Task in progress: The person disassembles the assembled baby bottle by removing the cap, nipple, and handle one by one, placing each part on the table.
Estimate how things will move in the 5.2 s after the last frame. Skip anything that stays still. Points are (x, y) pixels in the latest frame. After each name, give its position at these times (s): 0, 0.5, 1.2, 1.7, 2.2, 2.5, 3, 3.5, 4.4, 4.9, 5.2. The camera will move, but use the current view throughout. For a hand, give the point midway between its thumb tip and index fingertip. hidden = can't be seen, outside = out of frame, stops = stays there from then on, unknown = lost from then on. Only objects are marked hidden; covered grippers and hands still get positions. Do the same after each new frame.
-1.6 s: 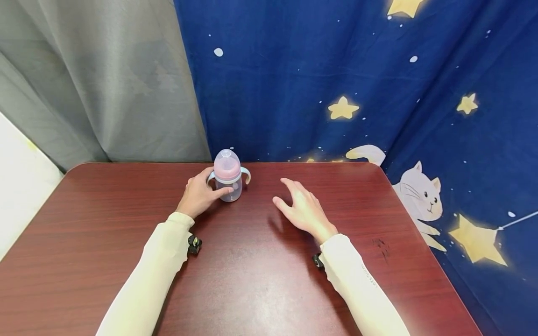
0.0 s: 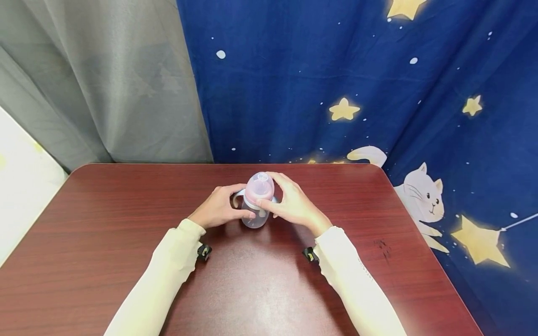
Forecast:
clear dome bottle cap: (261, 185) (260, 182) (260, 182) (261, 182) (259, 180) (261, 179) (263, 183) (265, 182) (274, 174) (276, 174) (284, 174)
right hand: (254, 188) (254, 186) (253, 187) (254, 186) (253, 185) (255, 184) (253, 183) (256, 181) (266, 168) (270, 168) (279, 168)

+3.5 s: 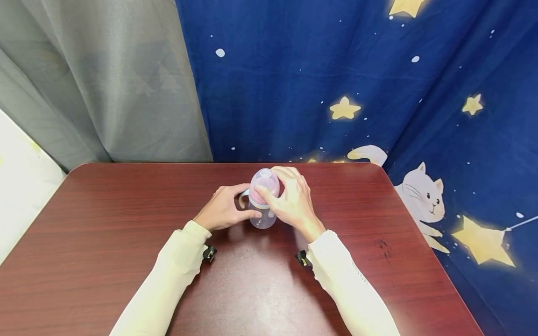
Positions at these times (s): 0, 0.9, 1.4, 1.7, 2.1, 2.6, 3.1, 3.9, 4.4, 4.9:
clear baby bottle body: (262, 217) (257, 212) (254, 210) (253, 211) (252, 206) (250, 204) (250, 202) (251, 202) (252, 202) (257, 204)
clear dome bottle cap: (266, 182) (275, 174) (277, 175) (285, 174) (290, 186) (290, 206) (285, 217) (286, 225) stops
pink nipple collar with straw: (263, 194) (261, 189) (260, 188) (259, 187) (256, 182) (252, 181) (252, 178) (253, 178) (254, 178) (260, 180)
pale blue handle ring: (261, 204) (258, 199) (257, 198) (256, 197) (254, 194) (250, 192) (252, 189) (252, 189) (253, 189) (258, 191)
left hand: (256, 204) (251, 201) (250, 200) (248, 201) (245, 196) (242, 193) (242, 192) (243, 192) (245, 192) (249, 192)
right hand: (257, 181) (267, 169) (271, 168) (280, 168) (284, 180) (283, 203) (277, 215) (278, 223) (279, 218) (260, 183)

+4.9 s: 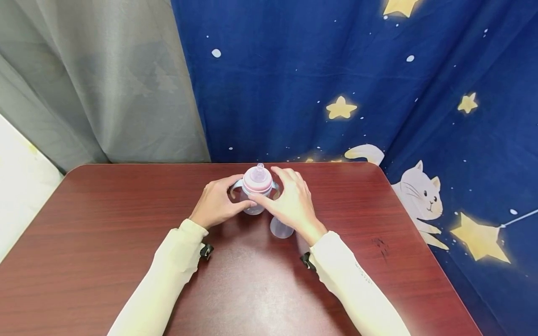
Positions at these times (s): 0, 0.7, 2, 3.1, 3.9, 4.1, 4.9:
clear baby bottle body: (255, 203) (256, 206) (258, 214) (255, 209) stops

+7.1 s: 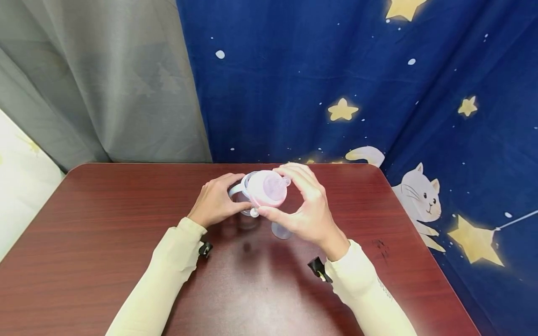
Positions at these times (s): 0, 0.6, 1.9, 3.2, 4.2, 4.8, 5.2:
clear baby bottle body: (250, 203) (251, 195) (245, 190) (244, 190) (245, 192) stops
pink nipple collar with straw: (267, 189) (262, 211) (264, 206) (260, 217) stops
left hand: (246, 192) (244, 189) stops
right hand: (261, 192) (255, 215) (258, 208) (254, 221) (254, 224) (260, 190) (253, 185)

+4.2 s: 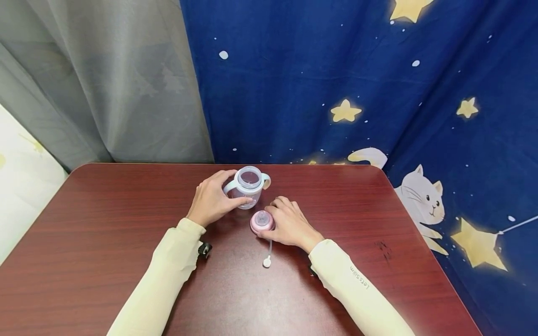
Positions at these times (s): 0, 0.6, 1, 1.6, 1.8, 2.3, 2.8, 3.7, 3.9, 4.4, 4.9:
pale blue handle ring: (249, 181) (250, 181) (253, 184) (254, 184) (254, 185) (254, 180) (272, 165) (292, 158) (297, 159) (297, 169) (291, 178)
right hand: (256, 226) (263, 192) (255, 187) (252, 188) (252, 189) (252, 185) (268, 170) (288, 163) (293, 164) (293, 173) (288, 183)

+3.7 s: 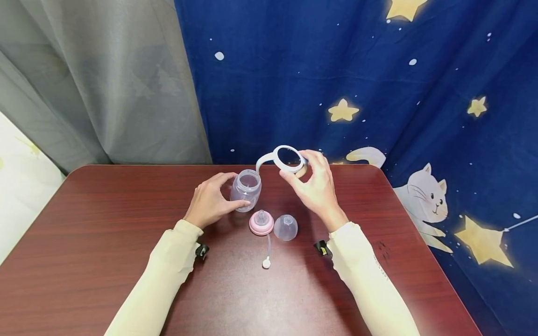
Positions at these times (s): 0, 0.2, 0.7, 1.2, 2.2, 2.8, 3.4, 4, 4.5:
pale blue handle ring: (288, 159) (293, 159) (293, 170) (288, 179) (284, 189) stops
right hand: (284, 164) (289, 164) (290, 174) (285, 184) (281, 192) (280, 194) (280, 194) (248, 184) (242, 186)

